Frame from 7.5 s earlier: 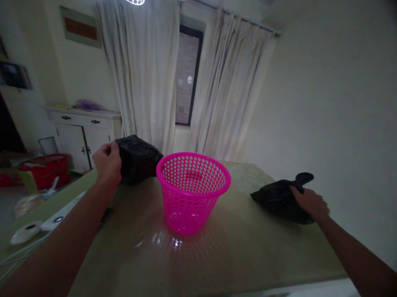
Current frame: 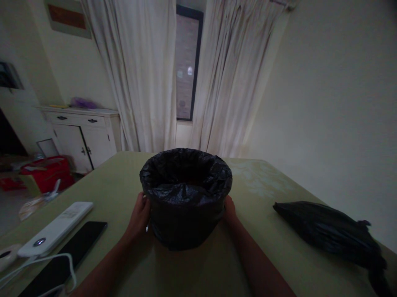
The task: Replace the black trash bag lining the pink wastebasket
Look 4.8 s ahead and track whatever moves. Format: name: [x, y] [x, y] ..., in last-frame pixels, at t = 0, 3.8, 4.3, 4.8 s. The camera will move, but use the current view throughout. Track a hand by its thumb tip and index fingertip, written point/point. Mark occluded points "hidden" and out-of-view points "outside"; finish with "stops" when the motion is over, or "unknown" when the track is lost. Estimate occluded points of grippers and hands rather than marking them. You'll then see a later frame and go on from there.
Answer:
pink plastic wastebasket: [186, 216] [195, 227] [195, 227] [196, 218]
open black trash bag: [186, 194] [196, 202] [197, 202] [196, 193]
left hand: [154, 194]/[155, 192] [155, 194]/[166, 191] [156, 194]/[166, 190] [136, 189]/[139, 181]

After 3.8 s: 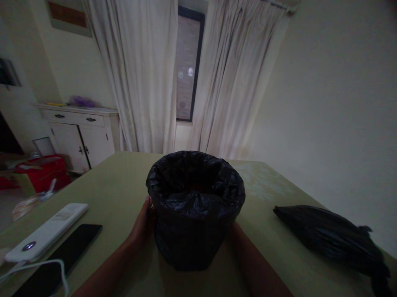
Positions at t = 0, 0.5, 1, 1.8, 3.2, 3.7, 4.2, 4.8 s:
pink plastic wastebasket: [194, 231] [194, 232] [194, 220] outside stops
knotted black trash bag: [329, 236] [329, 236] [329, 236] [329, 236] [357, 260] [344, 245] [344, 136] [240, 180]
open black trash bag: [195, 205] [196, 205] [194, 196] [222, 185] [127, 164] [124, 186] [96, 205] [96, 205]
left hand: [152, 196]/[164, 192] [153, 196]/[165, 192] [133, 191]/[136, 183] [179, 164]/[182, 171] [91, 150]/[93, 143] [150, 169]/[144, 156] [165, 168]/[179, 168] [200, 184]/[201, 165]

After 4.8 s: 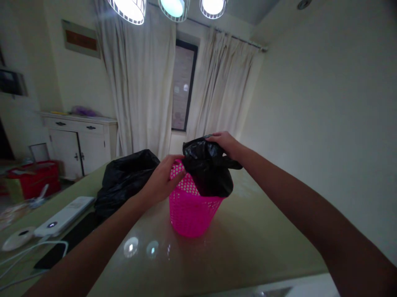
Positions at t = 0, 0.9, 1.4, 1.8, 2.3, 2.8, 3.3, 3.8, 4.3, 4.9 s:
knotted black trash bag: [208, 167] [192, 174] [202, 181] [189, 178] [190, 181] [192, 177] [192, 178] [190, 178] [185, 180] [185, 197]
left hand: [186, 172]/[187, 161] [191, 150]/[191, 152] [190, 175]/[203, 164] [182, 159]/[189, 158] [195, 170]/[196, 165] [183, 159]/[186, 157] [185, 156]/[182, 162] [178, 155]/[175, 160] [156, 151]/[154, 150] [163, 174]/[164, 166]
right hand: [205, 140]/[206, 140] [195, 182]/[197, 176] [208, 164]/[205, 155] [194, 181]/[201, 178] [202, 177]/[198, 176] [216, 181]/[211, 179] [214, 182]/[208, 180] [207, 176]/[209, 178] [209, 203]/[216, 198] [203, 201]/[206, 184]

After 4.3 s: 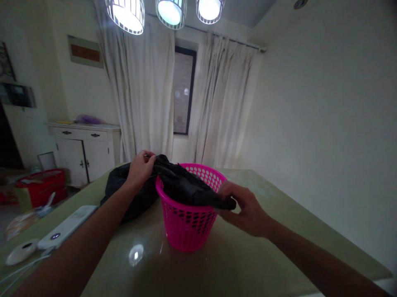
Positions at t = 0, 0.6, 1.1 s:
knotted black trash bag: [187, 187] [190, 205] [206, 205]
left hand: [158, 156]/[156, 156] [166, 180]/[167, 172] [173, 192]/[172, 173]
right hand: [214, 212]/[221, 206] [207, 209]/[210, 190] [241, 195]/[239, 205]

